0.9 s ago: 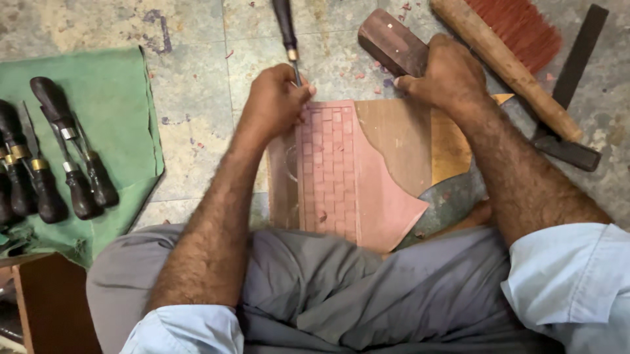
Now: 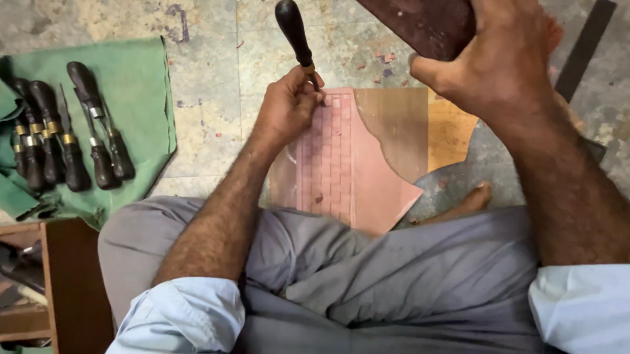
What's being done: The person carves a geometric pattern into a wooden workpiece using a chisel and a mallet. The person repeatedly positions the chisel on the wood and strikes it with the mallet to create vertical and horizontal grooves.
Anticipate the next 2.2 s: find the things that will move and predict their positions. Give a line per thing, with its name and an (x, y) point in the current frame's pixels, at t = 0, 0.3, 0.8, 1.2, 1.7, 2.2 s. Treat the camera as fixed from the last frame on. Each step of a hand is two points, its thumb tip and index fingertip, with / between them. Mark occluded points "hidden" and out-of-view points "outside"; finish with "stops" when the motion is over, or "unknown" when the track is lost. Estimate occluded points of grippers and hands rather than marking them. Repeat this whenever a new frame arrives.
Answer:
black-handled chisel with brass ferrule: (304, 57) (315, 76) (319, 84) (321, 86) (318, 85) (292, 71)
dark wooden block mallet: (438, 20) (405, 16) (388, 25) (387, 29) (388, 29) (431, 10)
left hand: (320, 95)/(320, 86) (324, 100)/(324, 93) (324, 99)/(324, 95) (328, 100)/(329, 98) (324, 96)/(321, 94) (322, 90)/(324, 89)
right hand: (429, 59)/outside (420, 55)/outside (410, 54)/outside (412, 50)/outside (410, 52)/outside (434, 35)/outside

